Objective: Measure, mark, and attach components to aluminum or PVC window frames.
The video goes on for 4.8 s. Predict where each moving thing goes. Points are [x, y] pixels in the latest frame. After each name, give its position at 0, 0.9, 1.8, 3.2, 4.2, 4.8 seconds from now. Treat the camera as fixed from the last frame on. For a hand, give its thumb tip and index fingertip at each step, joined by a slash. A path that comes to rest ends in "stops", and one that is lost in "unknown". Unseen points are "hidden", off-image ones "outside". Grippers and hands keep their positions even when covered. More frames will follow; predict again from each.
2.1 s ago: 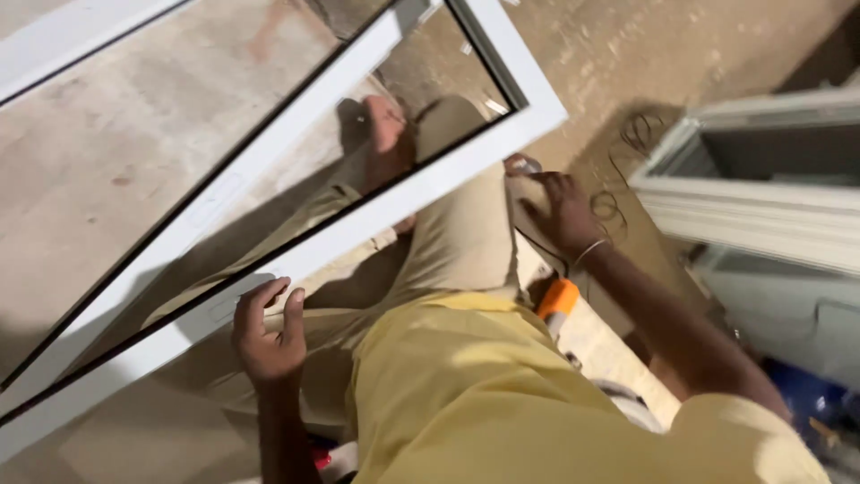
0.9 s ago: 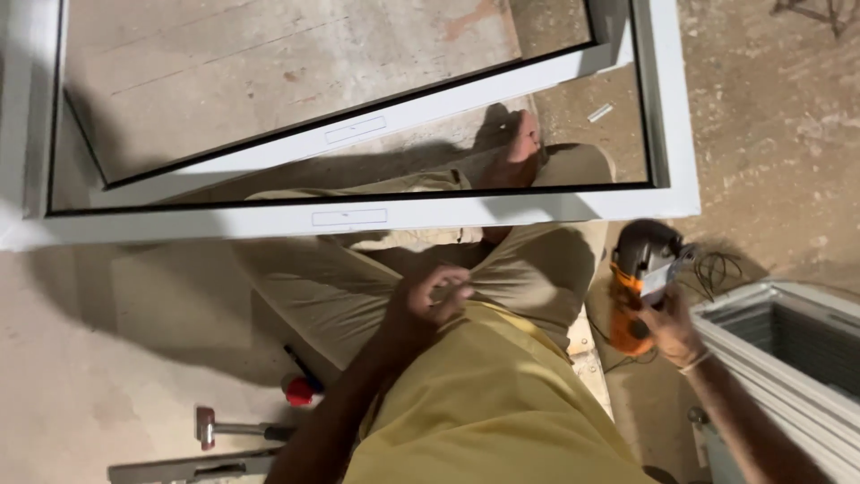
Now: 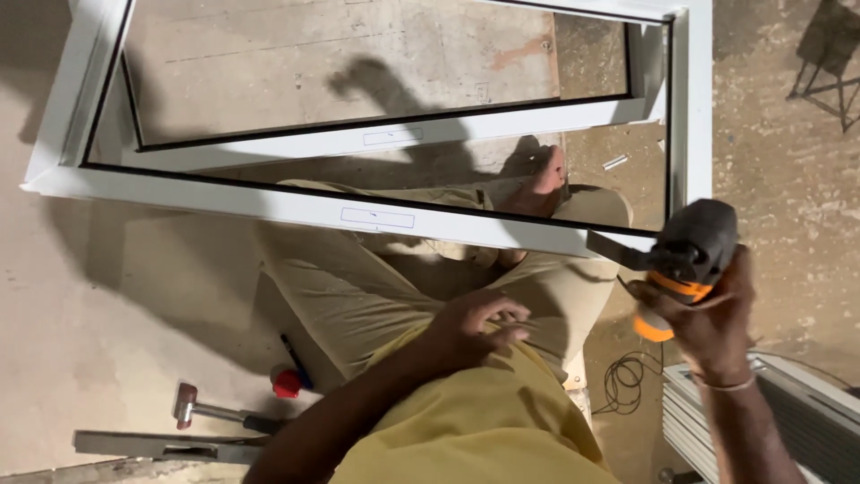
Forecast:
white window frame: [378, 218] [378, 218] [351, 264] [325, 262] [332, 257] [339, 257]
orange and black oscillating multi-tool: [683, 269] [596, 245] [622, 211] [394, 237] stops
left hand: [523, 335]/[519, 315] [564, 345]/[562, 297] [444, 317]/[444, 297] [490, 314]/[472, 265] [469, 268]/[457, 235] [473, 268]/[459, 234]
right hand: [639, 286]/[694, 248] [592, 249]/[583, 212] [644, 249]/[654, 174] [436, 260]/[416, 201] [430, 258]/[420, 200] [427, 259]/[417, 201]

